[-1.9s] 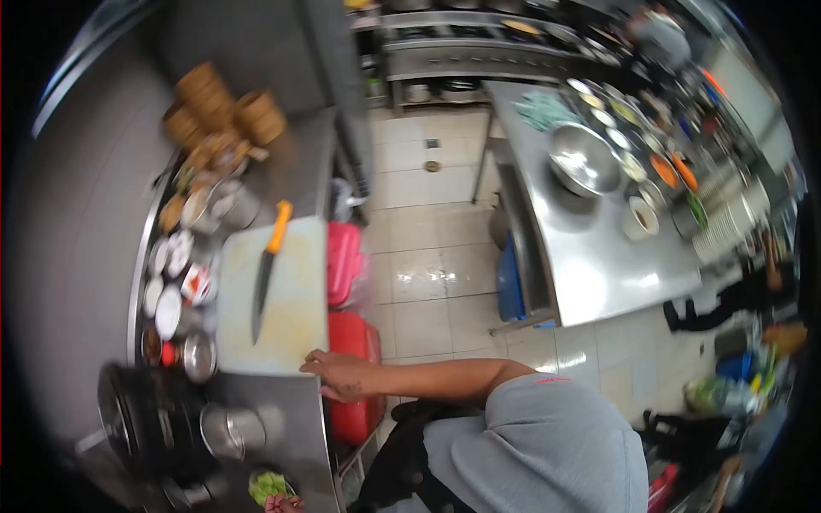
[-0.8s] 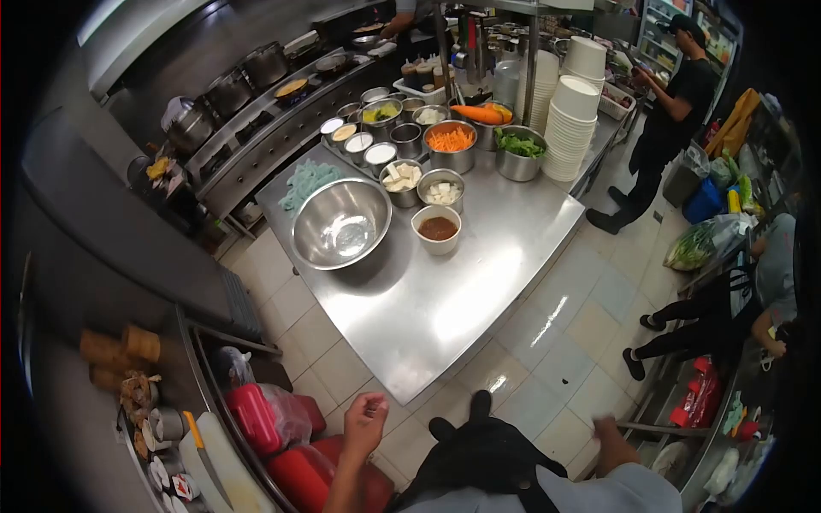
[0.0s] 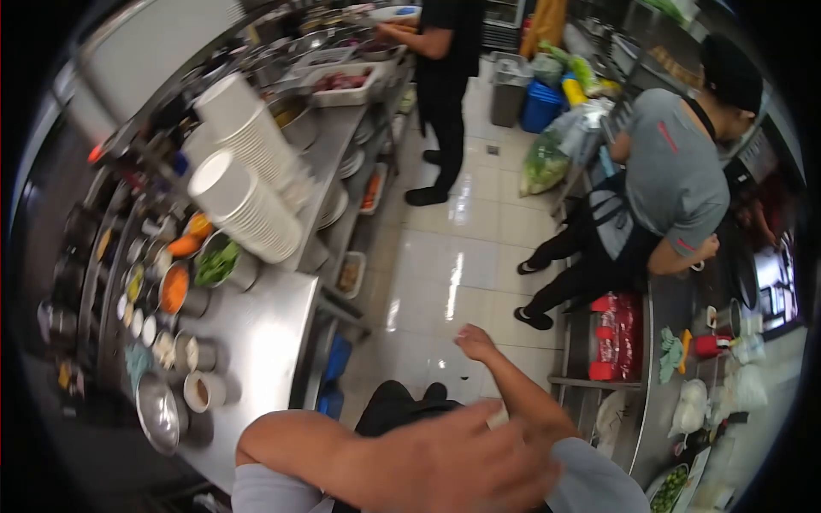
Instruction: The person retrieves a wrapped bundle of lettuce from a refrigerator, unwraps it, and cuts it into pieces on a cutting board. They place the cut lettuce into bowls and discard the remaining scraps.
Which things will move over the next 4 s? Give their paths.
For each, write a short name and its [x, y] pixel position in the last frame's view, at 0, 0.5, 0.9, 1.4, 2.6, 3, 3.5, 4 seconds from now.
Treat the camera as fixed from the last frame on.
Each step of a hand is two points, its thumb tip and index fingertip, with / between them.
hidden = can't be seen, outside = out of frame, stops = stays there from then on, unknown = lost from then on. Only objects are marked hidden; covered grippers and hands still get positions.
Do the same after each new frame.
left hand: [521, 471]/[535, 450] [551, 108]/[558, 97] [562, 109]/[563, 107] [427, 153]/[424, 158] [427, 59]/[426, 62] [405, 38]/[404, 40] [439, 38]/[438, 40] [453, 27]/[453, 30]
right hand: [454, 336]/[456, 337] [535, 291]/[540, 293] [546, 219]/[551, 227] [545, 111]/[546, 114] [498, 63]/[501, 66] [495, 55]/[497, 58] [503, 52]/[505, 55] [502, 20]/[505, 24]

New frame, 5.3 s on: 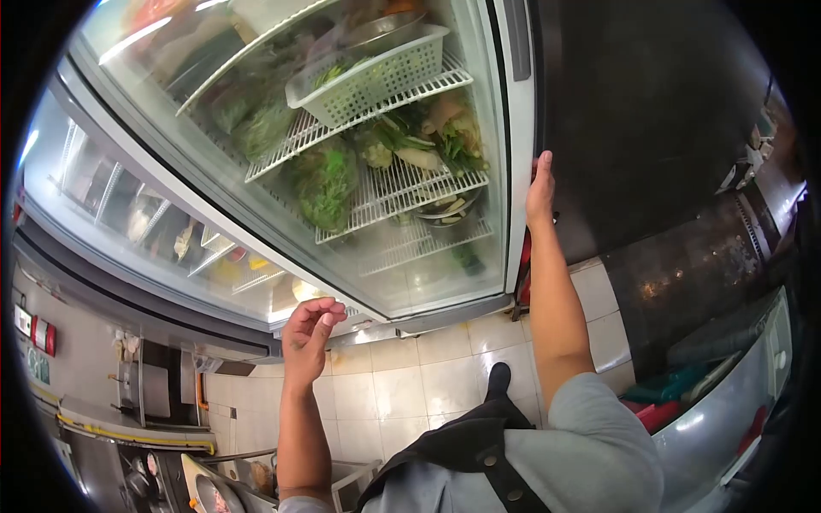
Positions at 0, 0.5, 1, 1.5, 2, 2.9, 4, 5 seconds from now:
glass refrigerator door: [359, 147] [337, 250] [147, 351] [247, 278] stops
steel bowl of sliced eggplant: hidden hidden [448, 205] [448, 205] [448, 205] [448, 205] [446, 215] [379, 249]
left hand: [329, 312]/[332, 300] outside/[304, 508] outside [379, 410]/[379, 405] [386, 252]/[394, 256] [359, 203]/[364, 199] [431, 224]/[437, 229] [375, 272]/[376, 268]
right hand: [549, 152]/[530, 152] [570, 352]/[540, 357] [391, 464]/[401, 461] [449, 232]/[454, 244] [444, 242]/[448, 250] [484, 336]/[488, 339] [649, 454]/[645, 446] [456, 248]/[459, 246]

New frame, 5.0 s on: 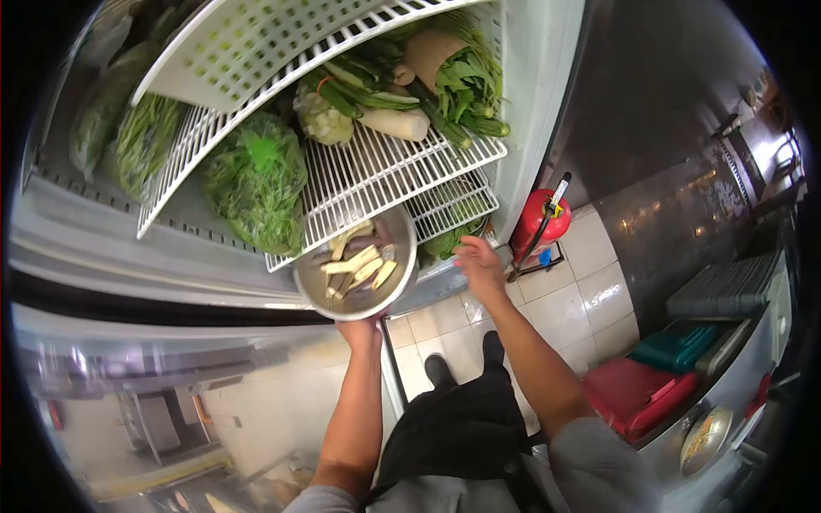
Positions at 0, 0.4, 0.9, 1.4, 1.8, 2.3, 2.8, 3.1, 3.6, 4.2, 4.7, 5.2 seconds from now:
steel bowl of sliced eggplant: [355, 260] [339, 276] [342, 277] [342, 275] [342, 277] [342, 275] [343, 277] [345, 275] [343, 274] [344, 271] [343, 261] [334, 247]
thick paper-wrapped lettuce bundle: hidden hidden hidden hidden hidden hidden hidden [362, 177] [384, 183] [435, 232] [468, 288] [659, 419]
left hand: [356, 289]/[355, 281] [333, 305]/[334, 296] [333, 306]/[330, 297] [334, 304]/[331, 296] [333, 305]/[331, 296] [332, 304]/[331, 295] [334, 305]/[331, 296] [334, 305]/[332, 295] [333, 305]/[332, 297] [331, 299]/[329, 289] [338, 285]/[339, 276] [333, 272]/[342, 269]
right hand: [461, 245]/[462, 238] [393, 203]/[396, 192] [366, 192]/[368, 170] [370, 195]/[369, 175] [360, 188]/[364, 167] [354, 186]/[359, 166] [357, 179]/[361, 160] [361, 172]/[363, 155] [399, 161]/[392, 163] [474, 241]/[460, 234] [511, 319]/[501, 296] [604, 422]/[602, 391]

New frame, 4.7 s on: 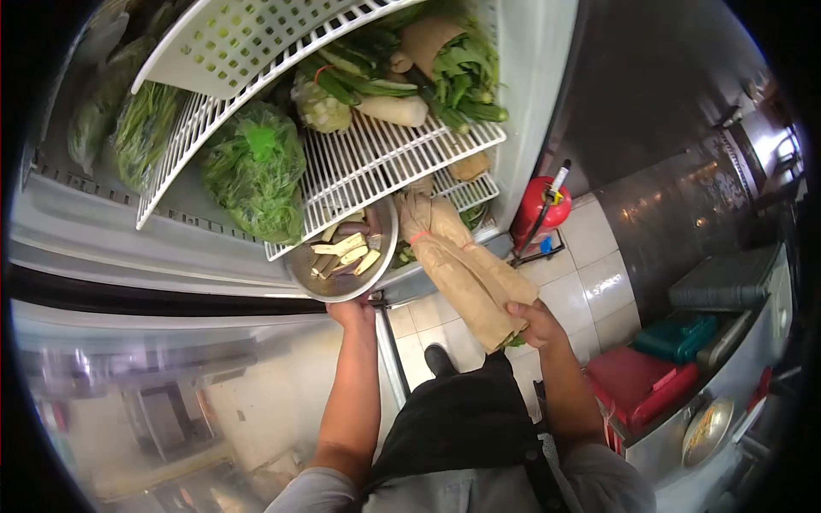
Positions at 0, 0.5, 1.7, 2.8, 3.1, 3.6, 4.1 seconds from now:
thick paper-wrapped lettuce bundle: [464, 269] [594, 352] [657, 486] hidden hidden hidden hidden
clear plastic bag of bean sprouts: hidden [408, 178] [408, 178] hidden hidden [419, 190] [419, 193]
left hand: [336, 272]/[337, 264] [332, 260]/[341, 256] [339, 264]/[339, 255] [332, 282]/[324, 272] [333, 280]/[325, 274] [326, 283]/[321, 274] [331, 277]/[342, 280]
right hand: [510, 304]/[499, 280] [605, 409]/[602, 377] [641, 490]/[639, 479] [381, 136]/[387, 117] [384, 139]/[389, 120] [422, 201]/[433, 175] [422, 222]/[426, 199]

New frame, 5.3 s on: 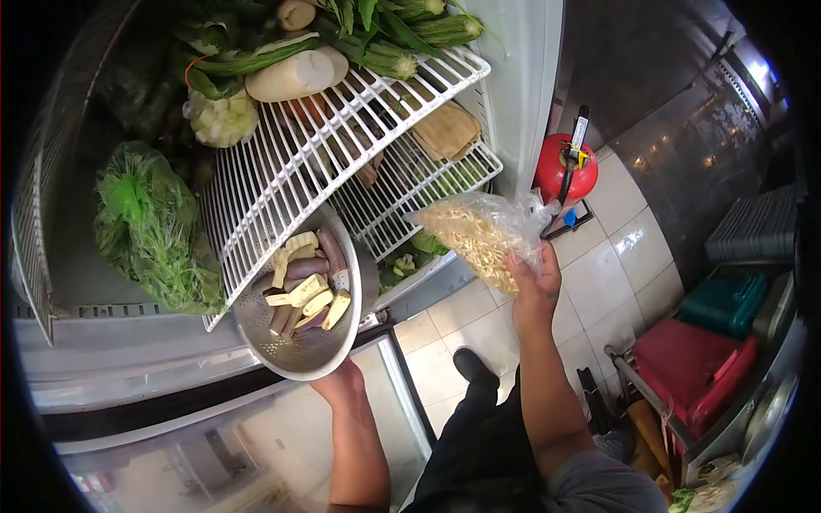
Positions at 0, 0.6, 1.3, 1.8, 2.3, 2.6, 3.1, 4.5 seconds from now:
glass refrigerator door: [250, 462] [250, 462] [250, 462] [250, 462] [250, 462] [250, 462] outside [335, 181]
steel bowl of sliced eggplant: [300, 298] [318, 246] [309, 198] [321, 218] [321, 218] [321, 218] [321, 218] hidden
small steel pot: [366, 276] hidden hidden [366, 240] [366, 240] [366, 240] [366, 240] hidden
clear plastic bag of bean sprouts: [485, 233] hidden hidden hidden [404, 163] [404, 163] [404, 163] hidden
left hand: [306, 334]/[304, 322] [326, 288]/[337, 286] [352, 243]/[358, 243] [436, 291]/[441, 289] [487, 397]/[488, 402] [491, 449]/[479, 452] [540, 475]/[521, 469] [624, 325]/[611, 291]
right hand: [512, 248]/[516, 239] [381, 147]/[379, 121] [431, 322]/[435, 291] [565, 420]/[572, 402] [578, 412]/[579, 391] [598, 392]/[597, 370] [516, 510]/[505, 485] [756, 436]/[758, 421]

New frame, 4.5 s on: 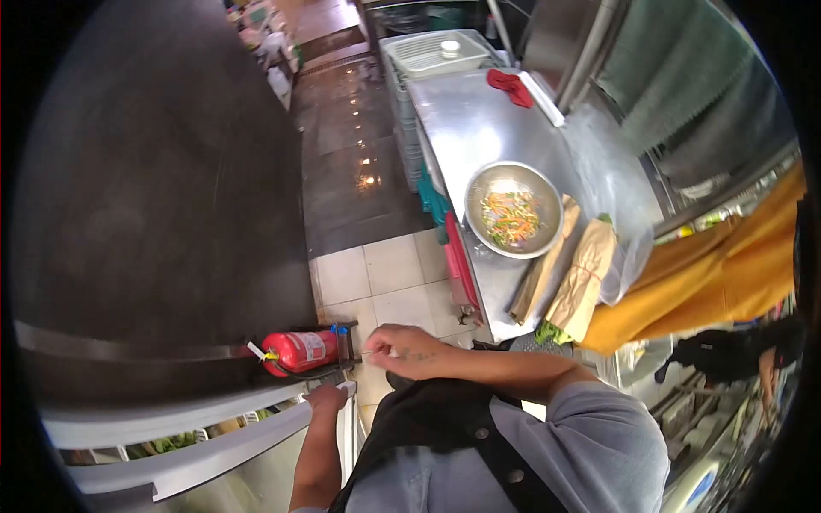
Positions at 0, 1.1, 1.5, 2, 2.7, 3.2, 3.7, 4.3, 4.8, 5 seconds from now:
glass refrigerator door: [224, 481] hidden hidden hidden [191, 469] [191, 469] outside outside outside hidden
thin paper-wrapped vegetable bundle: [545, 259] [545, 259] [543, 267] [529, 304] [440, 402] [388, 357] [376, 344] [369, 380] [332, 340] [317, 366]
left hand: [346, 385]/[329, 383] [528, 284]/[511, 278] [533, 300]/[530, 283] [504, 348]/[511, 325] [390, 415]/[399, 397] [332, 395]/[318, 384] [253, 406]/[242, 407] [198, 400]/[190, 400] [251, 415]/[237, 422] [329, 442]/[294, 449]
right hand: [372, 357]/[372, 345] [573, 295]/[608, 284] [586, 304]/[613, 285] [583, 303]/[613, 284] [493, 392]/[497, 369] [386, 383]/[383, 351] [378, 370]/[368, 348] [381, 413]/[363, 386] [367, 372]/[363, 365] [350, 374]/[346, 373]

